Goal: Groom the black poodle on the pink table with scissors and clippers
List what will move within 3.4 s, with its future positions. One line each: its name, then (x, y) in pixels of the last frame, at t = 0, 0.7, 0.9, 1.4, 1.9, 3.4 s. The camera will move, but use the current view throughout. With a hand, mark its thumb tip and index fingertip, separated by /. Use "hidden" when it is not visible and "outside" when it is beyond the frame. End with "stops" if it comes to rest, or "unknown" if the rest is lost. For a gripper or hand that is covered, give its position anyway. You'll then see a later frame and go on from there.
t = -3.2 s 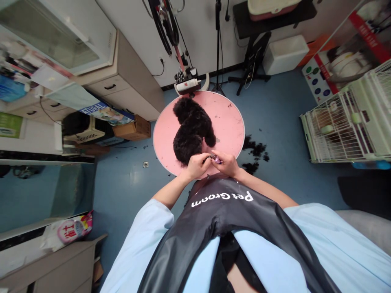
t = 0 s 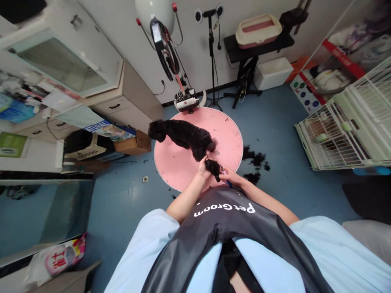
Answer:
purple-handled nail clippers: (225, 176) (229, 158) (231, 160) (234, 152) (229, 150) (226, 153)
black poodle: (185, 135) (192, 130) (192, 136) (195, 131) (190, 133) (184, 134)
left hand: (207, 155)/(208, 160) (225, 153)/(223, 152) (230, 155)/(222, 157) (229, 146)/(226, 147) (226, 149)/(222, 149) (221, 149)/(220, 151)
right hand: (219, 178)/(220, 174) (225, 161)/(227, 159) (223, 153)/(227, 153) (230, 153)/(231, 145) (230, 151)/(224, 145) (227, 154)/(221, 147)

